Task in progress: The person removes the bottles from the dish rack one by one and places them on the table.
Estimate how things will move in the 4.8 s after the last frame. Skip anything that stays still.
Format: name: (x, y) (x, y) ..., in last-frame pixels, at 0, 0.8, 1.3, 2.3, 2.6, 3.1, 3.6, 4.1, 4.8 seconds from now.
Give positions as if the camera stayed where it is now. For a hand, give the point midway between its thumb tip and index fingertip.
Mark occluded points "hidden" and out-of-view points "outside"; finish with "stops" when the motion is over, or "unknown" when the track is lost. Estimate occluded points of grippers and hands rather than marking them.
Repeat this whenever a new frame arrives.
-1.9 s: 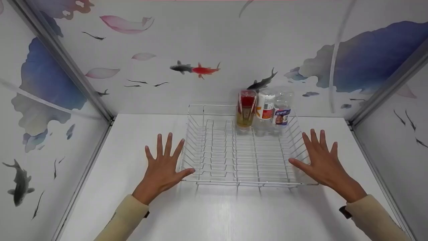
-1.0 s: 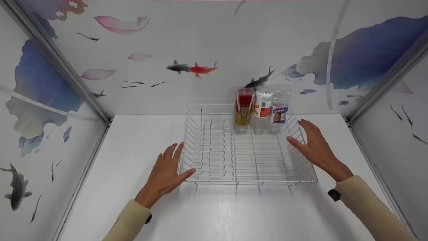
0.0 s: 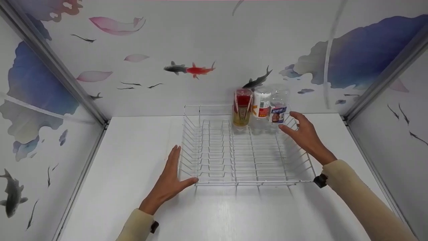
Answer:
clear plastic bottle with blue and white label: (278, 110) (278, 110) (279, 110) (278, 109) (279, 109) (280, 106) (286, 102) (290, 104) (291, 109)
right hand: (288, 119) (284, 115) (283, 115) (283, 110) (281, 111) (280, 110) (286, 107) (290, 108) (290, 115)

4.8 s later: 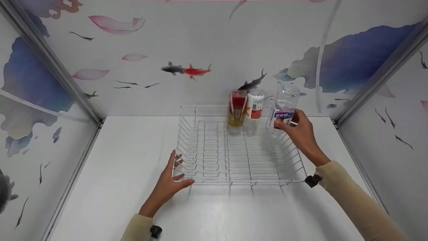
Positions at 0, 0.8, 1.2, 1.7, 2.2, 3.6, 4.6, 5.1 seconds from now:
clear plastic bottle with blue and white label: (284, 110) (280, 117) (274, 121) (267, 124) (261, 127) (253, 139) stops
right hand: (284, 116) (281, 124) (277, 127) (270, 132) (265, 135) (259, 144) stops

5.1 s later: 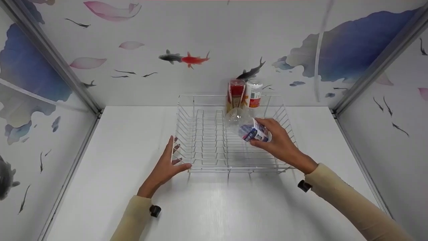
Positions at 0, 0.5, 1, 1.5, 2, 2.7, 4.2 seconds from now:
clear plastic bottle with blue and white label: (249, 127) (248, 130) (244, 131) (243, 134) (240, 138) (237, 145) (233, 154)
left hand: (186, 149) (184, 145) (187, 138) (196, 136) (206, 139) (213, 140) (230, 152)
right hand: (255, 132) (253, 135) (251, 136) (250, 138) (248, 142) (247, 147) (242, 156)

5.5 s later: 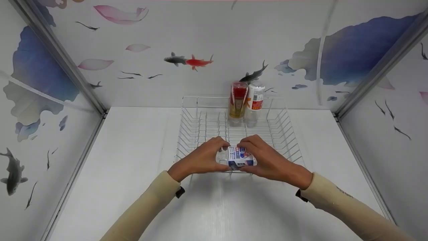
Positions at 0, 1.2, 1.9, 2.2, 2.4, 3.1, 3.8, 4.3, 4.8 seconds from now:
clear plastic bottle with blue and white label: (237, 157) (235, 154) (218, 142) (211, 138) (205, 134) (185, 124) (162, 127) (155, 143) (152, 152)
left hand: (234, 159) (231, 158) (215, 147) (209, 142) (205, 140) (184, 131) (164, 135) (159, 151) (157, 159)
right hand: (242, 160) (243, 155) (259, 130) (261, 128) (262, 127) (269, 123) stops

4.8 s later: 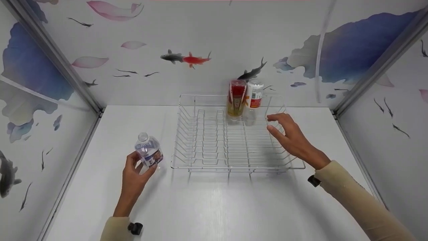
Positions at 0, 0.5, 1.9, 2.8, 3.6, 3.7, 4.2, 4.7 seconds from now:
left hand: (154, 158) (153, 161) (160, 154) (161, 155) (152, 163) (152, 165) (167, 172) (178, 169)

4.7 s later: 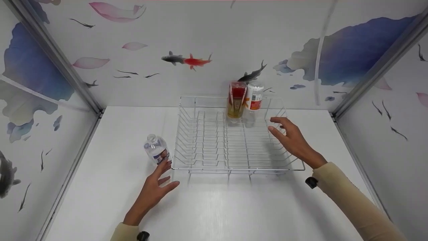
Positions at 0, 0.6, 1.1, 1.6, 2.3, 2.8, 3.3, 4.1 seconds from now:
left hand: (178, 170) (184, 163) (186, 158) (187, 155) stops
right hand: (272, 124) (272, 124) (271, 125) (271, 123) (268, 119) (271, 116) (270, 112) (266, 107)

